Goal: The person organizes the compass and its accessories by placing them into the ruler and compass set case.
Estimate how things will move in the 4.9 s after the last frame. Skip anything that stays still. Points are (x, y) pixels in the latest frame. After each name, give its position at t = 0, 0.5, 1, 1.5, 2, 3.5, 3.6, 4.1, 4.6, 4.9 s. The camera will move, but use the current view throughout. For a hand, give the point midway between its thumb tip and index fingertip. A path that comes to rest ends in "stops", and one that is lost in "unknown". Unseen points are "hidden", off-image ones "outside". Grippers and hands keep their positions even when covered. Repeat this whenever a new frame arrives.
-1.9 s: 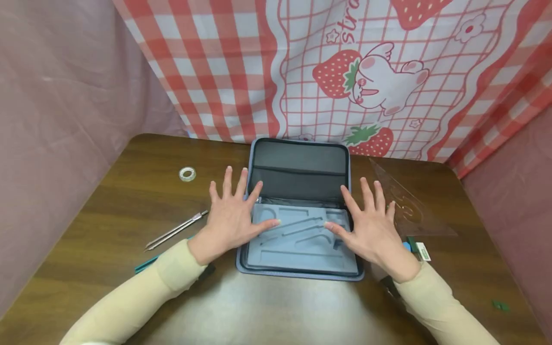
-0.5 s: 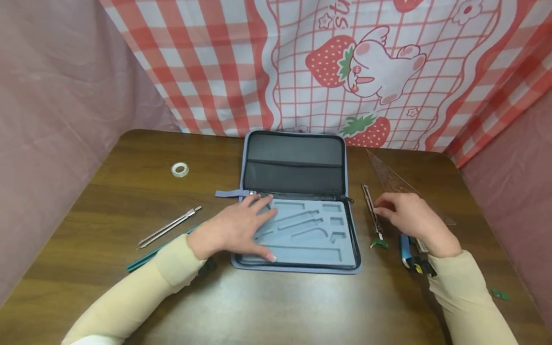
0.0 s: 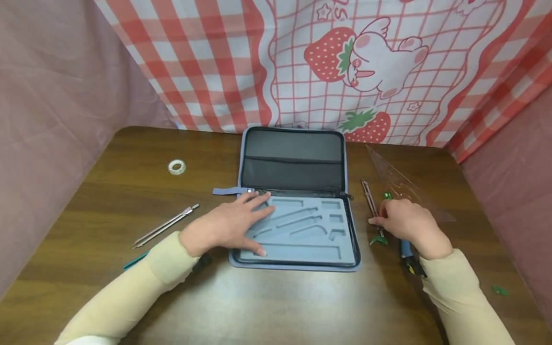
silver metal compass: (371, 205) (366, 202) (364, 206) (368, 202) (353, 193) (289, 226) (289, 226) (292, 225) stops
right hand: (380, 223) (384, 223) (380, 225) (384, 218) (376, 209) (310, 220) (309, 220) (316, 213) (326, 216) (324, 215)

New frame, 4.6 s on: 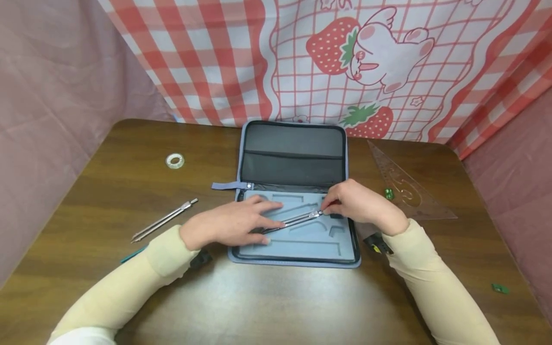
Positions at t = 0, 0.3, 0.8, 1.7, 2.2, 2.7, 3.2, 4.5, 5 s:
green angled compass attachment: (380, 237) (380, 237) (380, 237) (380, 237) (380, 237) (379, 235) (376, 234) (335, 229) (335, 229)
left hand: (282, 234) (282, 234) (283, 234) (278, 248) stops
right hand: (327, 212) (324, 211) (320, 213) (320, 220) (342, 211) (387, 233) (380, 235) (342, 230) (343, 232)

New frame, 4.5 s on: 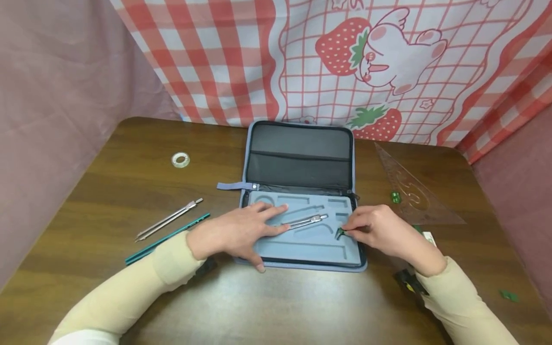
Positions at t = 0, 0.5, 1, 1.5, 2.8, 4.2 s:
blue utility knife: (416, 259) (416, 259) (416, 259) (416, 259) (415, 252) (320, 231)
right hand: (349, 234) (350, 235) (350, 234) (363, 226) (414, 249) (326, 227)

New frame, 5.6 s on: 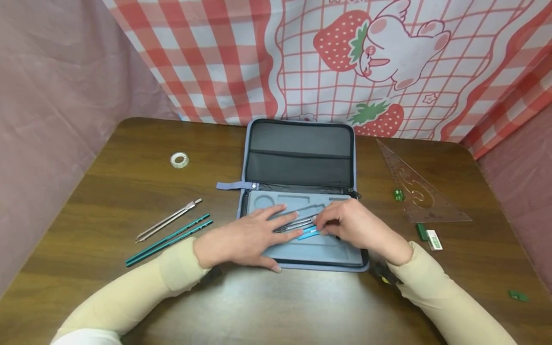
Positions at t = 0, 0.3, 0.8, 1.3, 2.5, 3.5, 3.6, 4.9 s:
white eraser: (434, 240) (434, 240) (434, 240) (434, 240) (434, 240) (434, 227) (430, 219) (335, 200)
right hand: (323, 229) (324, 229) (327, 230) (327, 229) (418, 207) (433, 227) (428, 220) (343, 203)

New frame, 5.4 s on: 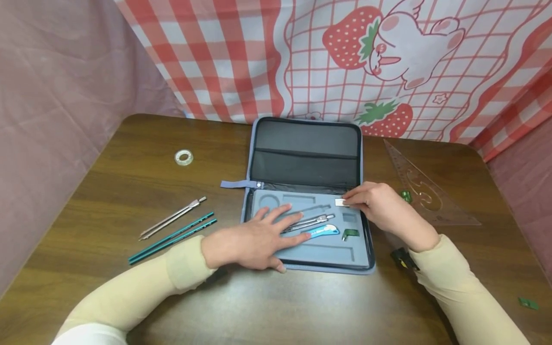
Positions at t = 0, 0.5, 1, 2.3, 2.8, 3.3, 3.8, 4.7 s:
small green lead case: (528, 303) (528, 303) (528, 303) hidden hidden hidden (382, 225) (311, 192)

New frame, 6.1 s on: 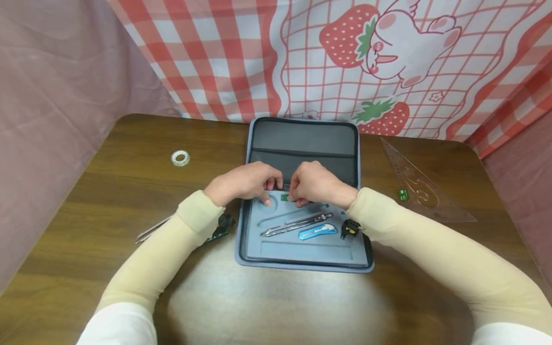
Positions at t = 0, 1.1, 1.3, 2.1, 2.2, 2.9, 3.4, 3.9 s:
dark green rectangular case: (428, 232) (428, 232) (428, 232) (430, 233) (430, 233) (402, 221) (343, 198) (304, 197)
left hand: (280, 196) (283, 194) (285, 191) (285, 190) (285, 190) (285, 190) (289, 192) (291, 191)
right hand: (296, 197) (398, 199) (427, 206) (427, 224) (427, 224) (410, 220) (352, 197) (315, 196)

